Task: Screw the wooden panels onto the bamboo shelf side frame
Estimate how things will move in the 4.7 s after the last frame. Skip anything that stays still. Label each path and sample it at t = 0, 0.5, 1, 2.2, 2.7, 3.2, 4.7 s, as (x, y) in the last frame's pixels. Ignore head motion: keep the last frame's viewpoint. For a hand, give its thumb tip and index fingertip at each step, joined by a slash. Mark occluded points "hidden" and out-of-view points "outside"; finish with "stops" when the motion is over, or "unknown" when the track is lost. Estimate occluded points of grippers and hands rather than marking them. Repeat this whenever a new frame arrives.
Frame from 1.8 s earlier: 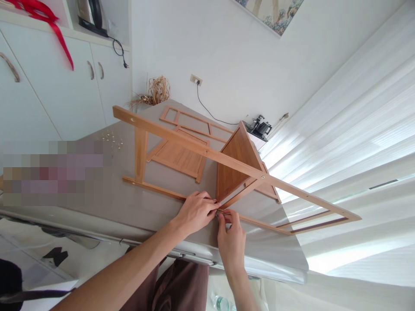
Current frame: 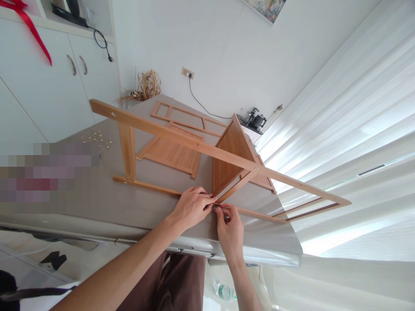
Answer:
right hand: (220, 207)/(221, 209) (220, 210)/(219, 210) (216, 210)/(212, 210) (216, 211)/(214, 210) (214, 211)/(212, 210) (218, 209)/(220, 209) (219, 209)/(220, 209)

